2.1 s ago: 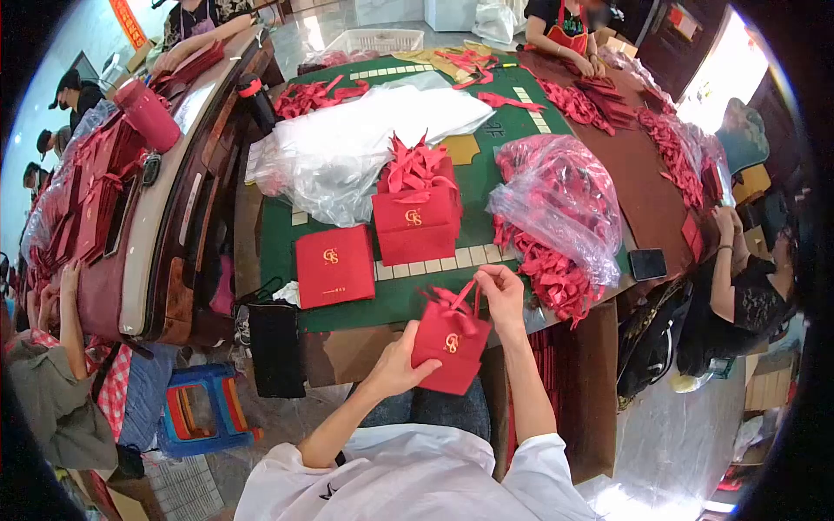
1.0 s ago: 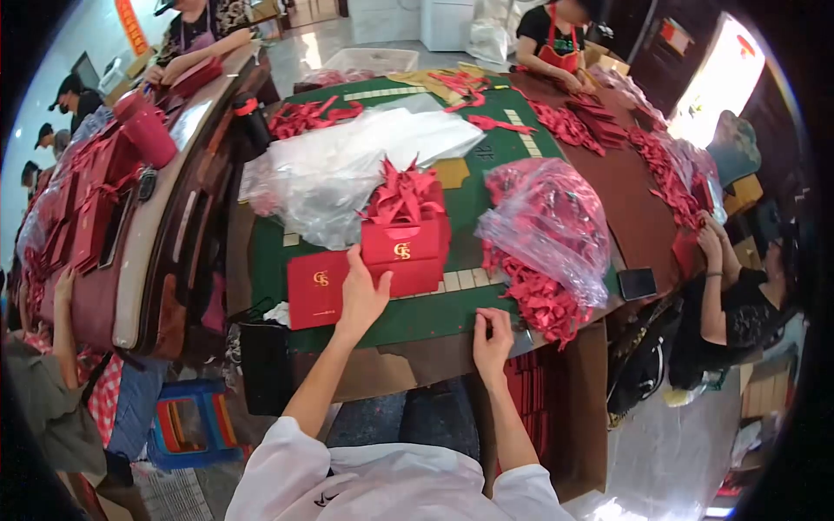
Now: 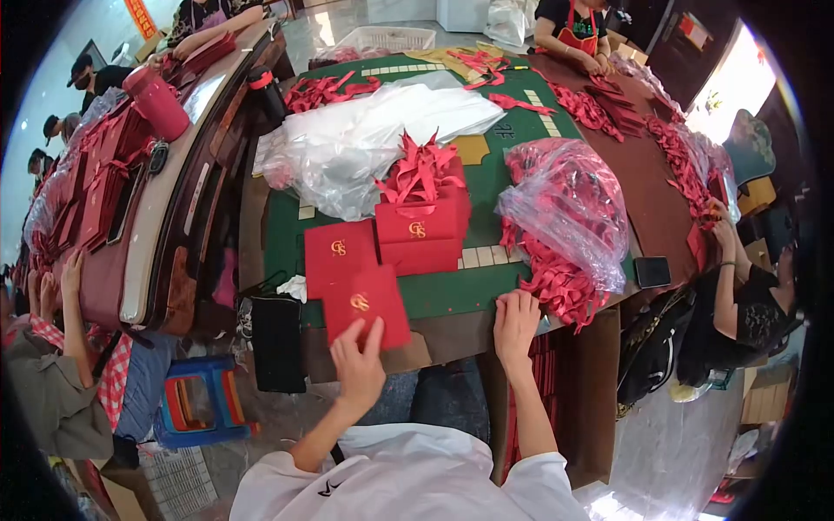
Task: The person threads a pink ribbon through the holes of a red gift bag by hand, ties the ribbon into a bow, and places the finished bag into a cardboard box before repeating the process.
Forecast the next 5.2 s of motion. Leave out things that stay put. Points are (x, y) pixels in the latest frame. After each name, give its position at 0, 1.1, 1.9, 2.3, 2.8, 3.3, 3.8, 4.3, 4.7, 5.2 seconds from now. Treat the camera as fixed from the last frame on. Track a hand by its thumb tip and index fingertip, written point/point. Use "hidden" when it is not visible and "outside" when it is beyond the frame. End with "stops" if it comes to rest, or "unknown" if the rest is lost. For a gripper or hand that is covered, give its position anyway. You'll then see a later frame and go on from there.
red gift bag: (364, 310) (430, 347) (431, 351) (437, 354) (440, 354) (441, 356) (432, 338) (416, 346) stops
pink ribbon: hidden (497, 310) (506, 316) (503, 312) (467, 341) (461, 327) (466, 318) (460, 325) (467, 320) (460, 319)
left hand: (369, 353)/(377, 321) (432, 332)/(428, 307) (431, 330)/(432, 319) (438, 335)/(439, 323) (445, 339)/(454, 335) (454, 342)/(446, 337) (443, 301)/(436, 292) (477, 344)/(473, 323) (459, 316)/(463, 313) (440, 312)/(448, 308)
right hand: (502, 302)/(505, 298) (448, 320)/(454, 317) (442, 321)/(453, 320) (449, 323)/(459, 316) (459, 329)/(463, 328) (471, 299)/(471, 303) (482, 341)/(485, 337) (468, 320)/(466, 317) (526, 307)/(522, 300) (497, 333)/(495, 323)

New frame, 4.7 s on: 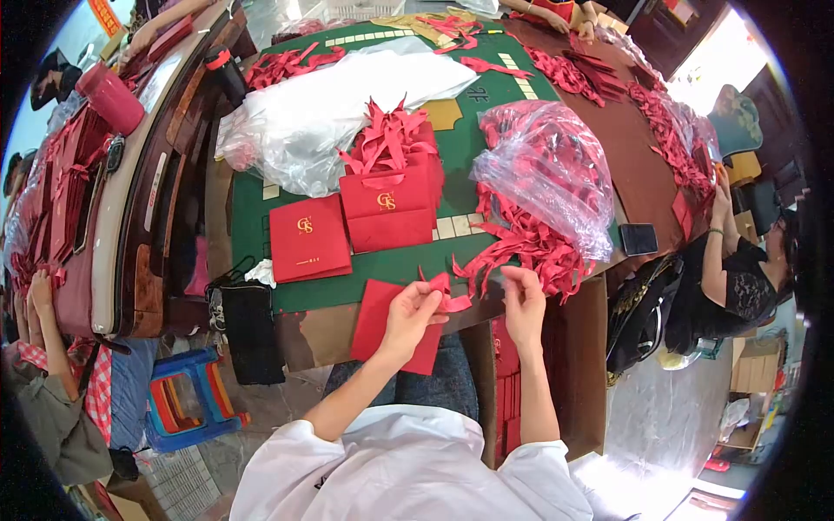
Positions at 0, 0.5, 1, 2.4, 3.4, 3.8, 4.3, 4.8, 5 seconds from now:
red gift bag: (397, 327) (397, 327) (397, 327) (397, 327) (401, 333) (400, 334) (403, 335) (431, 329) (430, 329)
pink ribbon: (446, 296) (438, 295) (436, 300) (430, 309) (439, 298) (441, 304) (446, 306) (446, 295) (448, 295)
left hand: (436, 291)/(441, 289) (415, 288)/(424, 284) (422, 297)/(431, 297) (394, 341)/(396, 334) (385, 318)/(383, 293) (388, 320)/(386, 300) (391, 317)/(391, 302) (396, 315)/(395, 308) (403, 316)/(394, 307)
right hand: (508, 279)/(503, 272) (479, 308)/(476, 299) (457, 329)/(448, 316) (406, 345)/(409, 335) (403, 314)/(410, 311) (405, 318)/(409, 314) (407, 319)/(414, 317) (407, 316)/(413, 313) (415, 314)/(417, 307)

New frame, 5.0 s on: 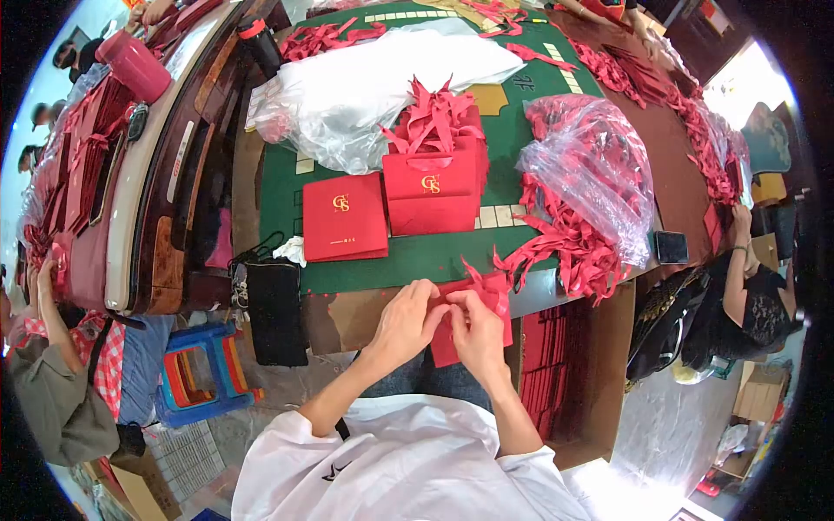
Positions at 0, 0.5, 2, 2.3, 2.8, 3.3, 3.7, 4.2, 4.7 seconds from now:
red gift bag: (467, 322) (455, 334) (446, 336) (450, 335) (465, 321) (472, 373) (452, 338) (461, 266) (441, 295)
pink ribbon: (489, 288) (481, 338) (474, 328) (477, 330) (480, 300) (512, 292) (472, 265) (446, 201) (419, 243)
left hand: (441, 307)/(433, 296) (448, 319)/(446, 311) (458, 283)/(452, 282) (461, 286)/(458, 278) (450, 333)/(448, 283) (454, 382)/(458, 340) (437, 343)/(430, 299) (454, 286)/(450, 255) (442, 315)/(449, 297)
right hand: (453, 305)/(456, 298) (455, 303)/(454, 301) (473, 279)/(471, 271) (474, 278)/(470, 276) (503, 258)/(498, 256) (524, 269)/(520, 268) (520, 259)/(522, 246) (451, 310)/(459, 267) (495, 333)/(495, 323)

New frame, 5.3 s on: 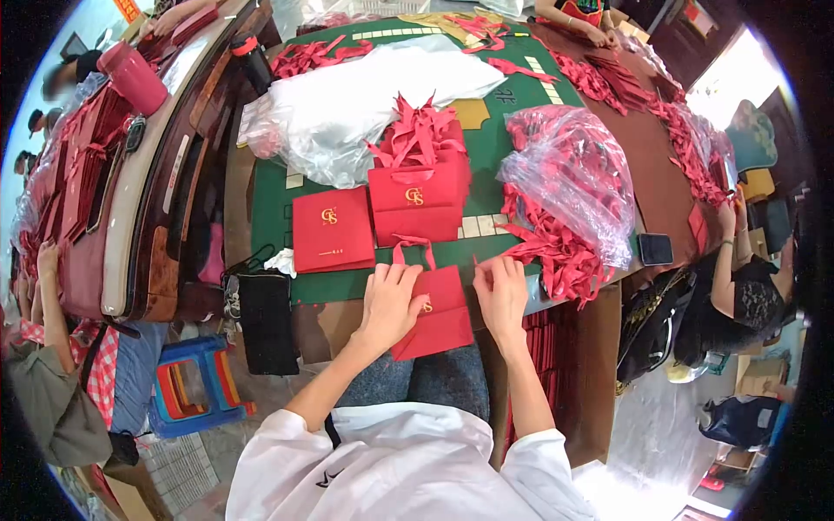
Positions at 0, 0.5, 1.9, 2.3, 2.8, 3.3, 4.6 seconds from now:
pink ribbon: (511, 255) (498, 266) (493, 279) (497, 285) (454, 295) (457, 311) (450, 273)
left hand: (420, 297)/(420, 271) (426, 304)/(432, 278) (419, 304)/(423, 290) (430, 304)/(437, 293) (431, 303)/(428, 297) (444, 311)/(450, 307) (436, 267)/(430, 265)
right hand: (475, 273)/(483, 266) (460, 285)/(464, 284) (440, 302)/(448, 304) (443, 303)/(452, 303) (460, 286)/(461, 281) (450, 300)/(447, 299) (458, 285)/(459, 291)

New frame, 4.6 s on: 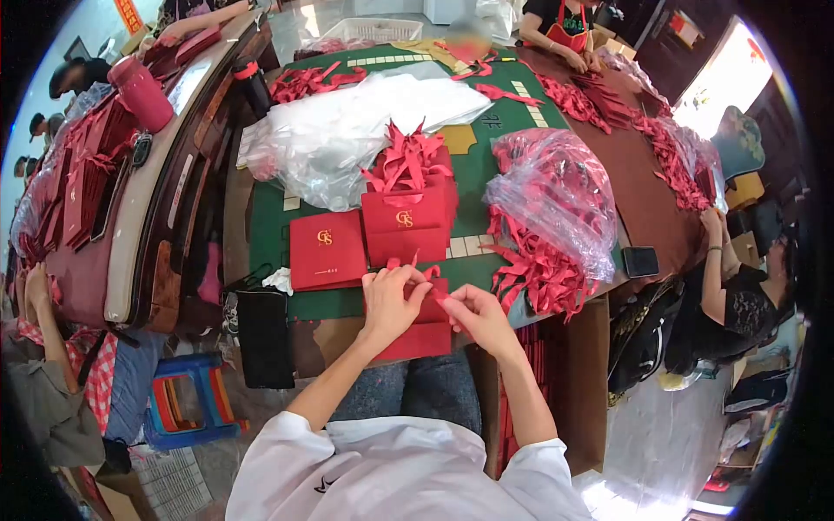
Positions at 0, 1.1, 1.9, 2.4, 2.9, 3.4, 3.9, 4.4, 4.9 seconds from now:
red gift bag: (414, 320) (418, 310) (415, 313) (424, 320) (422, 324) (415, 342) stops
pink ribbon: (438, 289) (443, 299) (450, 286) (450, 289) (449, 291) (434, 347) (439, 352) (433, 335) (433, 339)
left hand: (425, 285)/(420, 283) (404, 332)/(397, 329) (394, 294)/(393, 274) (401, 302)/(401, 292) (397, 300)/(396, 294) (406, 314)/(404, 309) (405, 318)/(402, 312) (395, 317)/(391, 308) (406, 295)/(398, 278)
right hand: (445, 301)/(447, 307) (458, 310)/(474, 287) (412, 295)/(418, 293) (415, 304)/(419, 303) (408, 306)/(414, 302) (414, 300)/(421, 303) (409, 310)/(409, 314) (424, 269)/(426, 271) (421, 294)/(431, 289)

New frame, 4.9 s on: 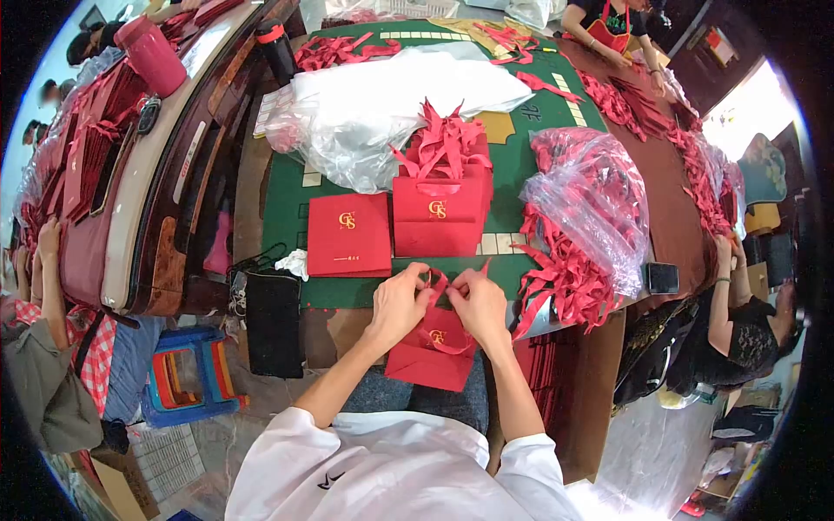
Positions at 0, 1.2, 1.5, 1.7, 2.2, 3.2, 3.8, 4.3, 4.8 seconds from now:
red gift bag: (433, 346) (439, 339) (433, 352) (432, 322) (439, 225) (450, 231) stops
red gift bag: (349, 234) (349, 234) (349, 234) (349, 234) (349, 234) (349, 236) (363, 286) (415, 331) (417, 332)
pink ribbon: (455, 340) (461, 328) (462, 267) (460, 246) (443, 178) hidden hidden hidden hidden
pink ribbon: (530, 311) (530, 311) (530, 311) (530, 311) (530, 311) (530, 311) (525, 340) (451, 329) (498, 339)
left hand: (431, 291)/(424, 272) (428, 346)/(418, 281) (418, 355)/(403, 294) (413, 322)/(402, 270) (424, 227)/(388, 186) (369, 278)/(363, 224) (362, 333)/(377, 312) (426, 365)/(427, 338) (428, 309)/(427, 302)
right hand: (447, 291)/(457, 287) (464, 269)/(463, 275) (474, 243)/(471, 246) (490, 255)/(489, 245) (499, 329)/(498, 322) (515, 332)/(508, 322) (503, 350)/(504, 345) (455, 328)/(457, 322) (446, 336)/(453, 323)

